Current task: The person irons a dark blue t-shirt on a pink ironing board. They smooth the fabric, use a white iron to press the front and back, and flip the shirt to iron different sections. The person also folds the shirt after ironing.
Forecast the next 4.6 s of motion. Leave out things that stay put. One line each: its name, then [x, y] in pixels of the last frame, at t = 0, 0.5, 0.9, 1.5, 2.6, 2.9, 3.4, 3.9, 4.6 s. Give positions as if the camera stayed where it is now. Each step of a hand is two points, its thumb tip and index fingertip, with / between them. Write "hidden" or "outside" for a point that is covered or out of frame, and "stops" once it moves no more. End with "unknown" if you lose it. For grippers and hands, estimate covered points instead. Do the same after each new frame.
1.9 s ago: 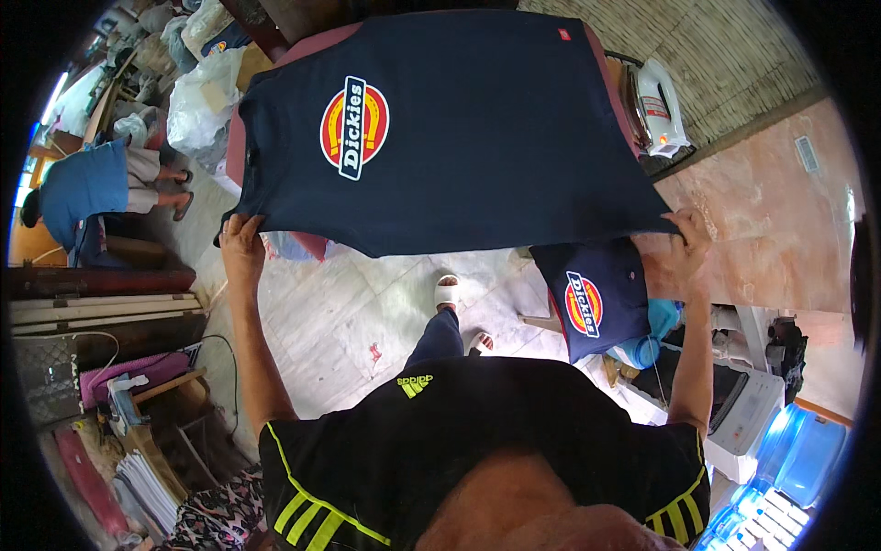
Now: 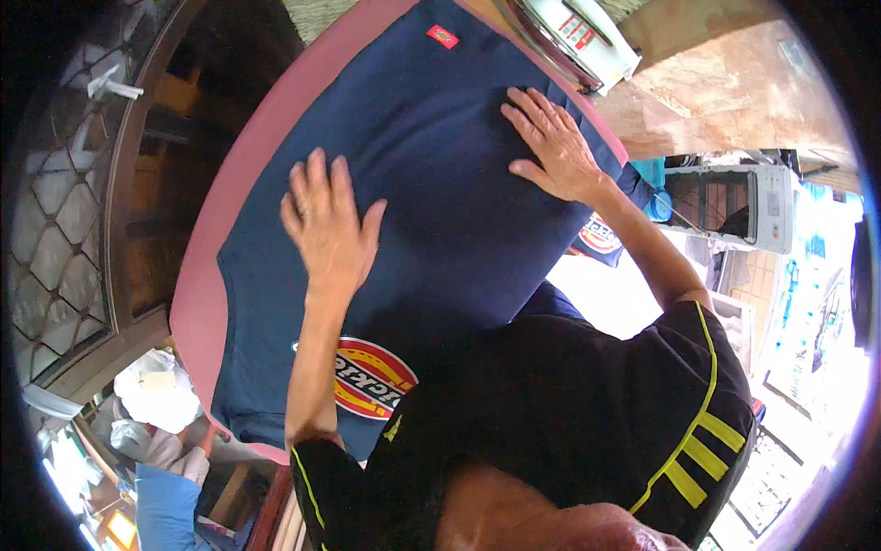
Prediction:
dark blue sleeveless Dickies shirt: [413, 234] [433, 209] [437, 188] [407, 215] [354, 284] [342, 302] [320, 330] [328, 326] [376, 281]
left hand: [359, 204]/[321, 168] outside outside [331, 108]/[309, 103] [237, 228]/[226, 222] [201, 362]/[201, 367] [208, 405]/[204, 403] [237, 427]/[236, 425] [220, 353]/[198, 361]
right hand: [503, 175]/[492, 122] [501, 179]/[499, 115] [528, 167]/[533, 111] [410, 41]/[408, 2] [368, 75]/[343, 48] [259, 266]/[224, 254] [256, 256]/[220, 245] unknown

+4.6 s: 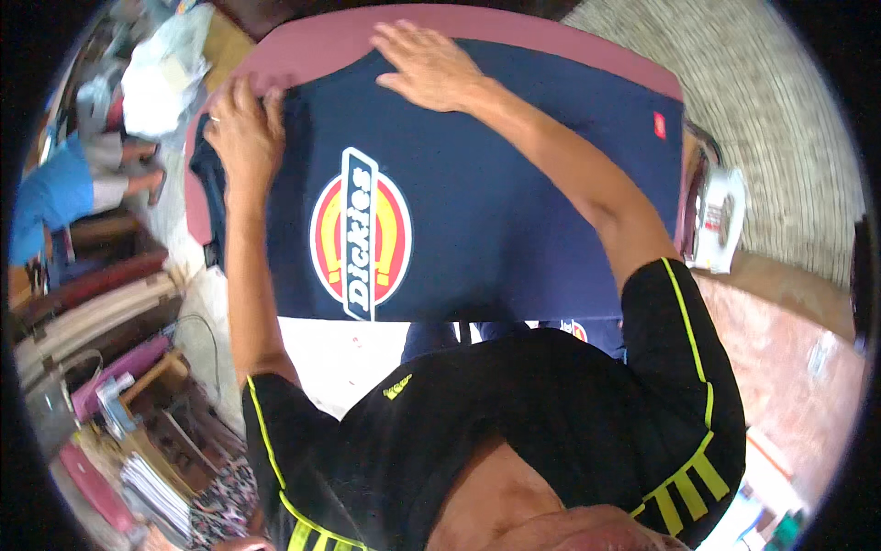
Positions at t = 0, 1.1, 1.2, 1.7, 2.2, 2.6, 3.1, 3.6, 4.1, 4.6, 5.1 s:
dark blue sleeveless Dickies shirt: [454, 193] [516, 190] stops
white clothes iron: [716, 218] [705, 218] [704, 219] [687, 277] [688, 231] [679, 263] [672, 167] [677, 145] [647, 94] [542, 64] [499, 63]
left hand: [280, 94]/[254, 78] [623, 320]/[648, 290] [617, 330]/[644, 309] [665, 107]/[658, 82] [683, 106]/[673, 97] [675, 102]/[664, 90] [630, 81]/[620, 63] [594, 71]/[575, 55] [479, 48]/[460, 37] [373, 50]/[366, 40] [376, 42]/[369, 41]
right hand: [381, 78]/[379, 36] [714, 224]/[717, 218] [718, 203]/[709, 202] [685, 291]/[694, 273] [693, 231]/[706, 223] [686, 267]/[689, 264] [694, 137]/[687, 136] [691, 105]/[683, 111] [652, 97]/[659, 80] [539, 53]/[541, 32] [475, 26]/[499, 23]

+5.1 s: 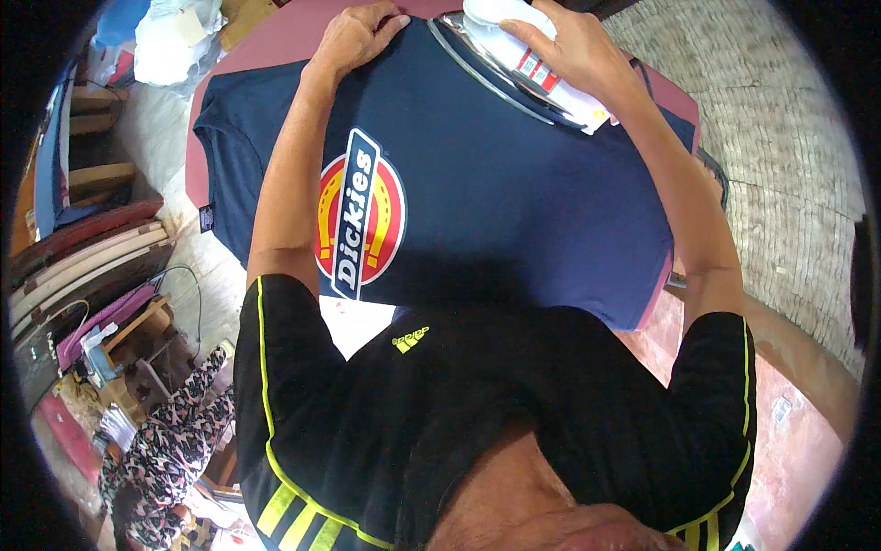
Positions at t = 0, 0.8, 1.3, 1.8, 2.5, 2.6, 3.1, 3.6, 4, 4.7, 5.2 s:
dark blue sleeveless Dickies shirt: [454, 179] [454, 179] [433, 167] [429, 168] [395, 146] [398, 147] [424, 157] [447, 159] [464, 167] [464, 167] [445, 175]
white clothes iron: [523, 66] [479, 74] [339, 57] [266, 70] [249, 78] [257, 77] [265, 70] [293, 78] [239, 107] [453, 11] [533, 71]
left hand: [401, 21]/[394, 18] [269, 69]/[246, 56] [229, 68]/[227, 63] [222, 108]/[213, 108] [212, 118]/[204, 118] [208, 119]/[203, 122] [208, 110]/[209, 106] [236, 72]/[227, 73] [177, 112]/[183, 111] [290, 93]/[275, 71] [298, 76]/[263, 57]
right hand: [505, 25]/[531, 24] [461, 45]/[483, 24] [313, 50]/[321, 16] [233, 66]/[256, 36] [214, 85]/[237, 55] [219, 85]/[241, 54] [226, 72]/[250, 41] [277, 72]/[296, 48] [216, 104]/[233, 76] outside [525, 26]/[541, 14]

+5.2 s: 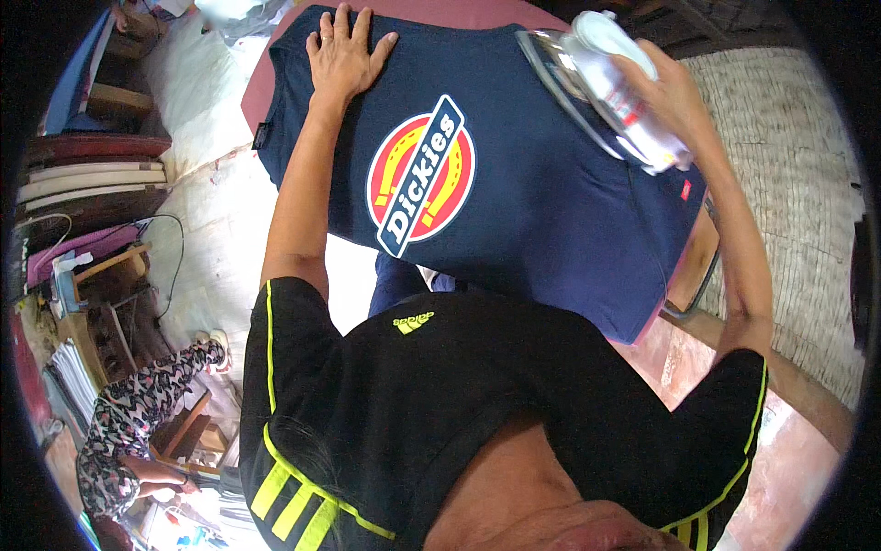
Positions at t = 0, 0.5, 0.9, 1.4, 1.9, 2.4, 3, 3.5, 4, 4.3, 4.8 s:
dark blue sleeveless Dickies shirt: [482, 172] [495, 176] [495, 176] [495, 176] [495, 176] [495, 176] [495, 176] [495, 176] [524, 188] [510, 196] [525, 205]
white clothes iron: [606, 94] [517, 73] [611, 139] [592, 114] [630, 265] [565, 247] [625, 285] [683, 281] [695, 281] [700, 287] [700, 287]
left hand: [389, 37]/[362, 8] [384, 38]/[355, 5] [472, 78]/[468, 35] [543, 168]/[558, 143] [636, 549]/outside outside [615, 388]/[625, 389] [560, 243]/[591, 214] [494, 296]/[504, 280] [462, 320]/[465, 310] [484, 300]/[489, 295]
right hand: [614, 58]/[621, 53] [507, 42]/[526, 38] [616, 106]/[624, 108] [605, 84]/[613, 87] [653, 248]/[660, 249] [580, 251]/[594, 248] [652, 284]/[659, 288] [713, 271]/[709, 276] [717, 268]/[719, 272] [697, 201]/[714, 191] [688, 184]/[683, 188]

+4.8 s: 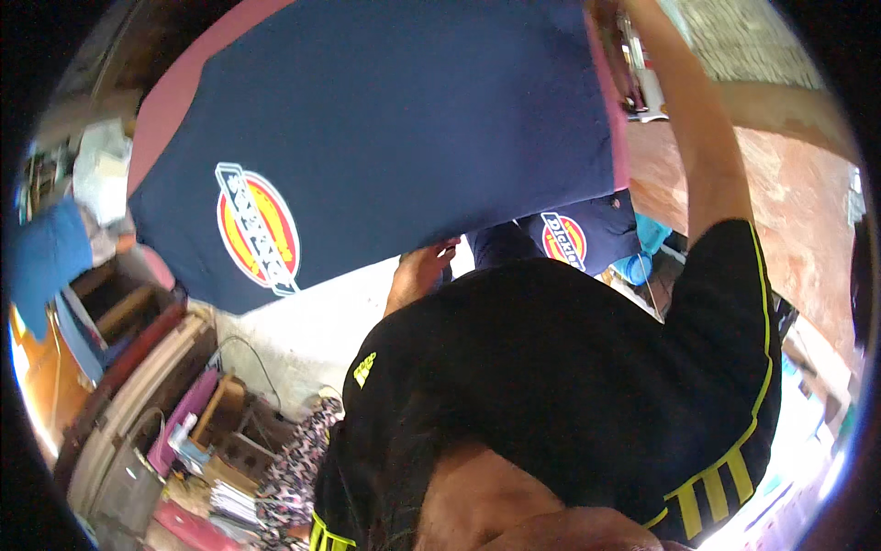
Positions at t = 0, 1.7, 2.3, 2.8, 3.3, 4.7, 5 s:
dark blue sleeveless Dickies shirt: [385, 138] outside [372, 260] [380, 209] [363, 148] [337, 121] [356, 122]

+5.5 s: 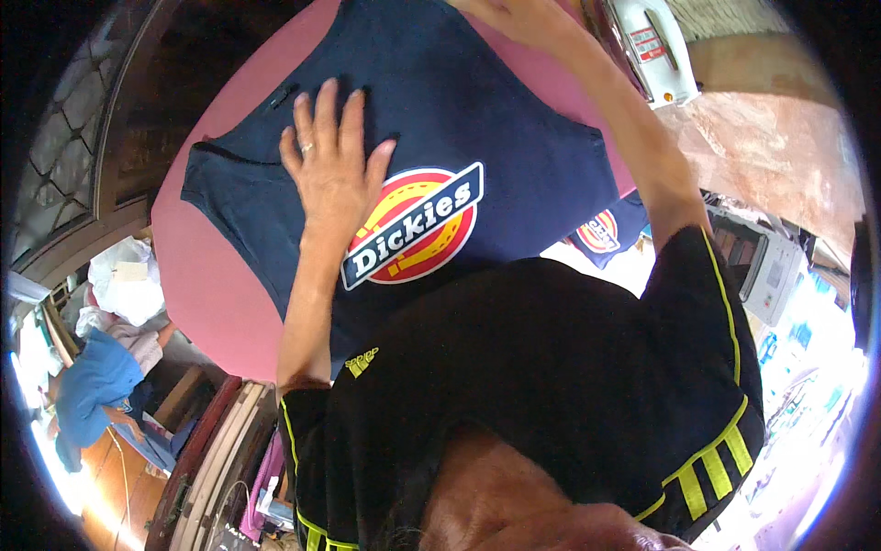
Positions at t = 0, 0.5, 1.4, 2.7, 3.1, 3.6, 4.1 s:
dark blue sleeveless Dickies shirt: [406, 193] [395, 207] [397, 178] stops
white clothes iron: [650, 50] [650, 50] [650, 50] [630, 35] [628, 35] [638, 100] [516, 102]
left hand: [389, 141]/[362, 97] [482, 70]/[443, 26] [297, 325]/[269, 316] [258, 155]/[230, 139] [408, 70]/[379, 31] [410, 17]/outside outside
right hand: outside [590, 123]/[592, 115] [533, 150]/[526, 102] [636, 1]/outside [635, 8]/[631, 8] [666, 83]/[661, 63] [519, 75]/[542, 63]

